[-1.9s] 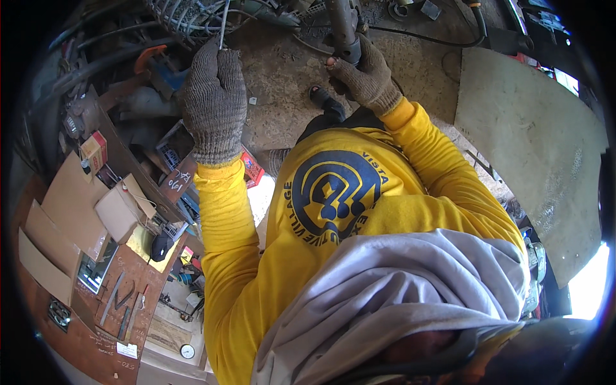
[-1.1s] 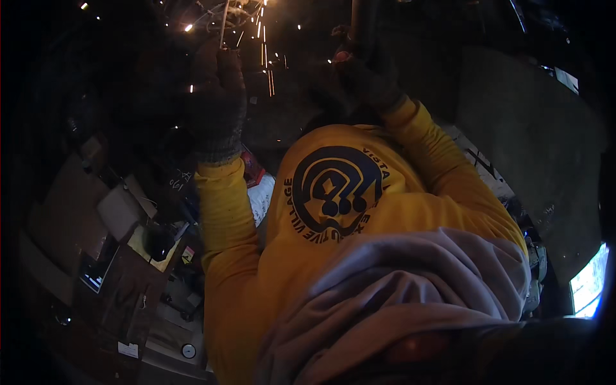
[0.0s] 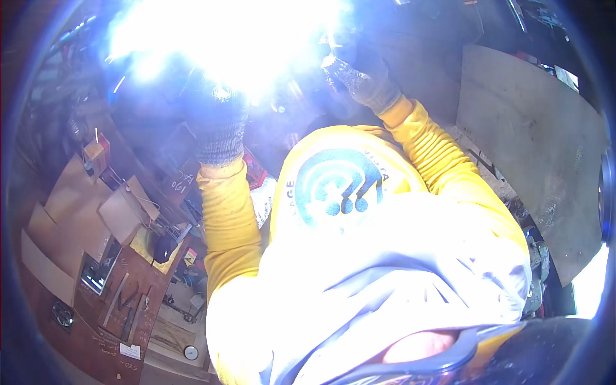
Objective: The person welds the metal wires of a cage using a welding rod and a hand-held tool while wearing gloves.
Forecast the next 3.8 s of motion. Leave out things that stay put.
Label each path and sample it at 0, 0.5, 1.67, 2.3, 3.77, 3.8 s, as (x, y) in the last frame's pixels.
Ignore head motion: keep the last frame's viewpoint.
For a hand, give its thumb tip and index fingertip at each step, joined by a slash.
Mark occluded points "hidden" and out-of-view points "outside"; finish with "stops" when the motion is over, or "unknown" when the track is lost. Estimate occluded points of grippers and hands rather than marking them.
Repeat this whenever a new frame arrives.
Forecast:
welding electrode holder: (343, 40) hidden (333, 25) (339, 27) (347, 27) (346, 26)
left hand: (231, 64)/(220, 52) (229, 67)/(216, 54) (214, 71)/(204, 56) (231, 56)/(222, 45) stops
right hand: (329, 71)/(323, 59) (329, 70)/(330, 48) (323, 63)/(325, 38) (322, 65)/(331, 46) (324, 59)/(332, 39) (324, 58)/(332, 39)

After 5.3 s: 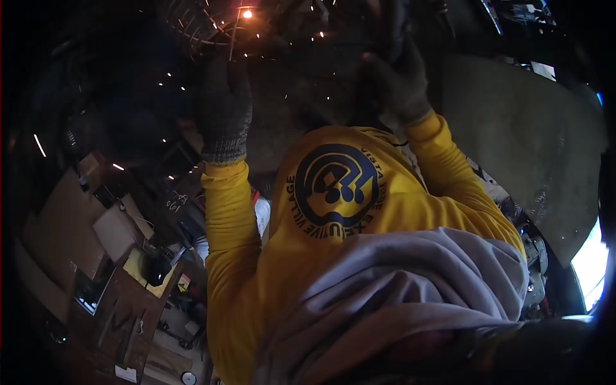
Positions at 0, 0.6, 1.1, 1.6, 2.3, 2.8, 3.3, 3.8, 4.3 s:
thin metal rod: (234, 37) (228, 39) (226, 39) (212, 62) hidden hidden outside outside outside
welding electrode holder: (393, 31) (550, 45) hidden hidden hidden hidden hidden hidden hidden
hammer with pale handle: hidden outside outside outside (342, 27) (314, 58) (298, 48) (309, 52) (343, 69)
round wire cage: (207, 24) (207, 24) (207, 24) (207, 24) (213, 34) (210, 21) (208, 11) stops
left hand: (238, 64)/(229, 53) (229, 63)/(222, 55) (224, 68)/(214, 61) (215, 96)/(209, 89) outside unknown

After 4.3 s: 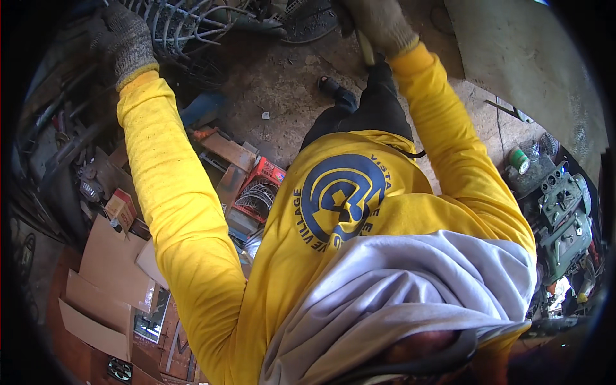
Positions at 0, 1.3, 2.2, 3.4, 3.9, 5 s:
thin metal rod: (105, 3) hidden hidden hidden (244, 105) (248, 95)
hammer with pale handle: (358, 29) (340, 15) (329, 6) outside stops
round wire cage: (178, 21) (173, 15) (171, 6) outside (194, 0) (194, 0)
left hand: (113, 3)/(111, 12) (110, 11)/(103, 17) (108, 10)/(105, 16) (118, 6)/(119, 3) (263, 118)/(259, 113) (299, 135)/(299, 132)
right hand: outside (329, 26)/(320, 24) (319, 18)/(318, 4) (409, 84)/(416, 63) (432, 111)/(434, 108) (435, 72)/(436, 73)

